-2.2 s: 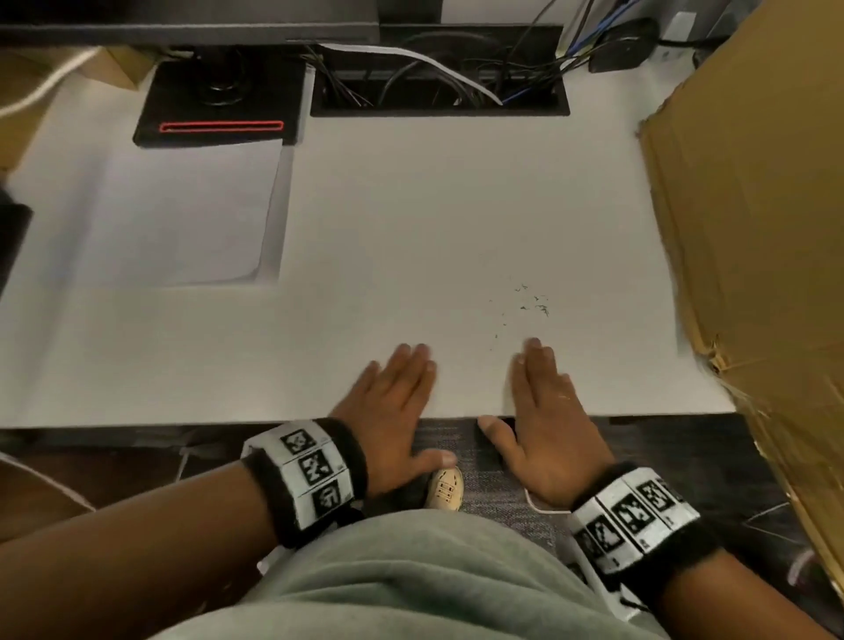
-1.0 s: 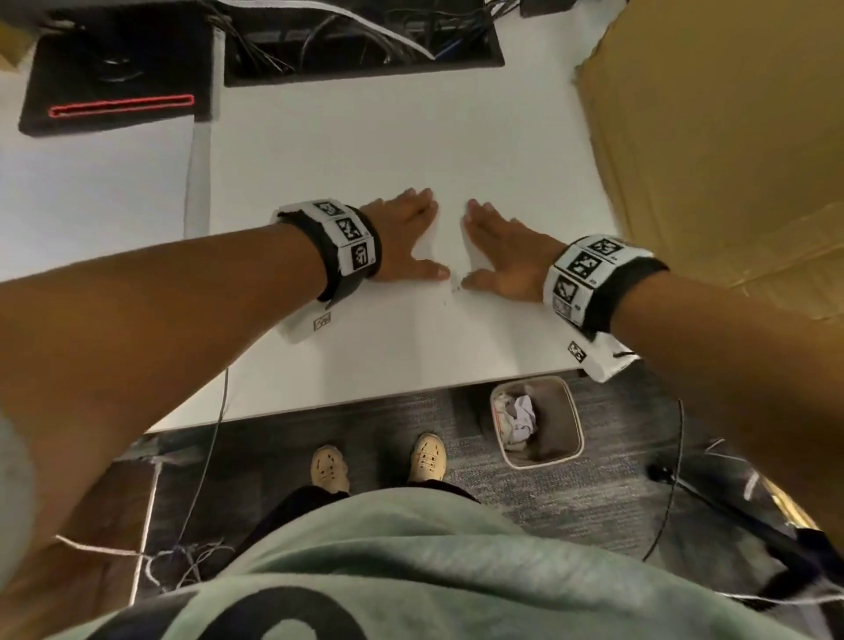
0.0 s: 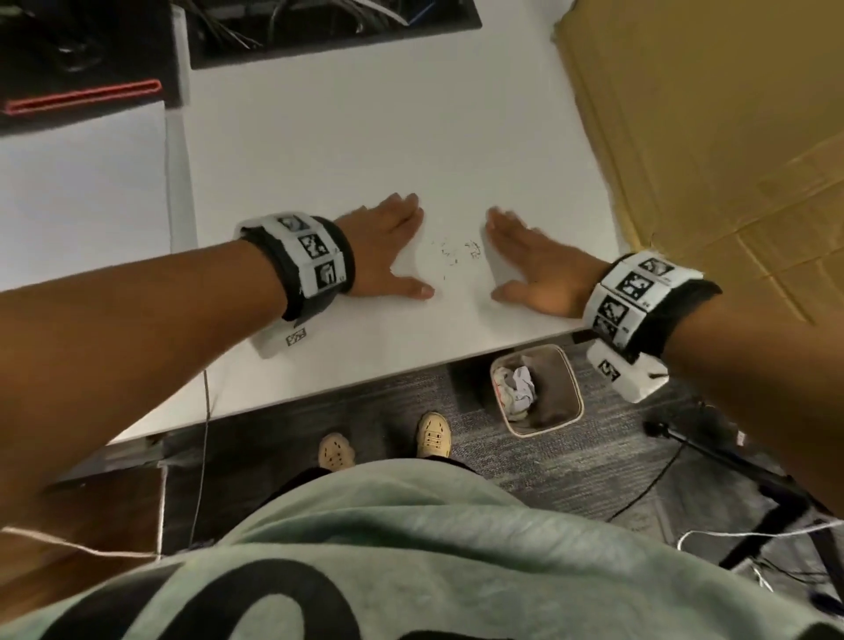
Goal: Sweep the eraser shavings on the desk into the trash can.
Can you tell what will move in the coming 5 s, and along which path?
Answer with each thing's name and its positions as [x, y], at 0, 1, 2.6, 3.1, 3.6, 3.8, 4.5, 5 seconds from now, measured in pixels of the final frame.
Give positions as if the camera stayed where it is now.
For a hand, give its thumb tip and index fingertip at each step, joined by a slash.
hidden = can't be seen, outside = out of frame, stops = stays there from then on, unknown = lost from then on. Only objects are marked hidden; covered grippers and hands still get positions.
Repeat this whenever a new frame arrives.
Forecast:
small beige trash can: [537, 391] [537, 391] hidden hidden hidden [473, 397] [488, 403] [480, 406]
left hand: [434, 293]/[418, 209] [373, 387]/[328, 293] unknown
right hand: [490, 294]/[488, 225] [515, 335]/[549, 283] unknown

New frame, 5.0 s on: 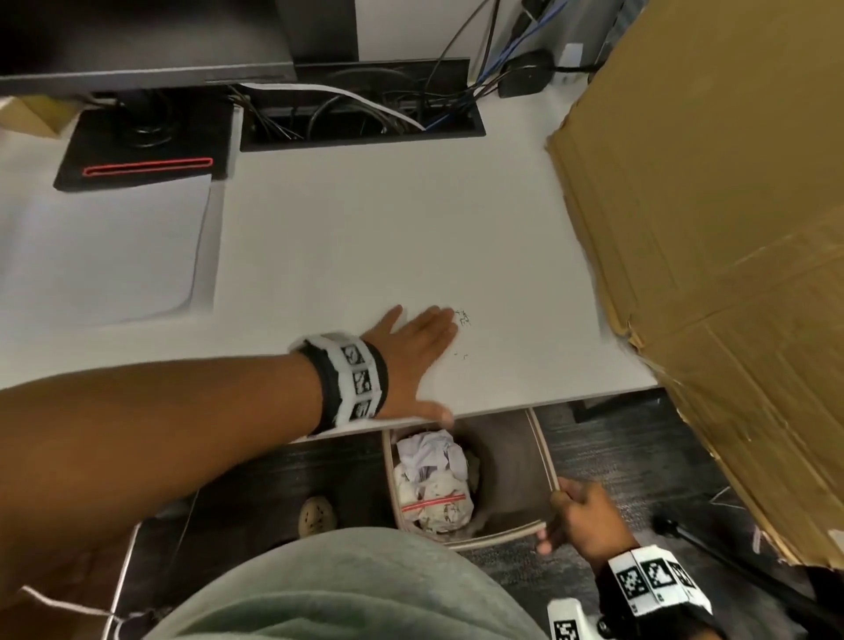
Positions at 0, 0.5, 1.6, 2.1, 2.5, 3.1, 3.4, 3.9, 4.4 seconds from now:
small beige trash can: [471, 479] [470, 478] [485, 474] [485, 474] [492, 480] [508, 485] [488, 483] [504, 487] [489, 483]
dark eraser shavings: [462, 321] [464, 321] [492, 387] hidden hidden hidden [480, 407] hidden hidden
left hand: [455, 417]/[455, 324] [450, 316]/[426, 245] [490, 419]/[496, 330] [490, 406]/[492, 323] [494, 438]/[507, 351] [501, 498]/[531, 416] [456, 446]/[470, 356] [460, 498]/[492, 420] [440, 472]/[466, 395]
right hand: [552, 501]/[537, 508] [553, 491]/[535, 497] [570, 494]/[555, 498] [570, 494]/[554, 500] [576, 502]/[562, 508] [576, 503]/[559, 507] [569, 505]/[551, 509] [574, 509]/[553, 512] [562, 501]/[536, 501]

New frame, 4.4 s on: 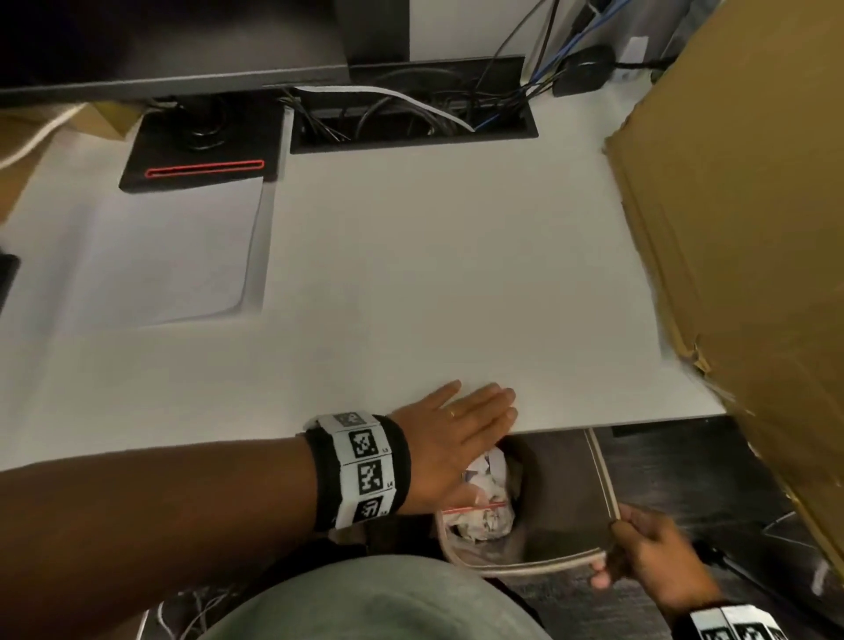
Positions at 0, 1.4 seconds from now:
small beige trash can: [530, 501] [556, 508]
left hand: [486, 492]/[514, 414] [520, 358]/[518, 288]
right hand: [611, 529]/[583, 527] [642, 569]/[613, 560]

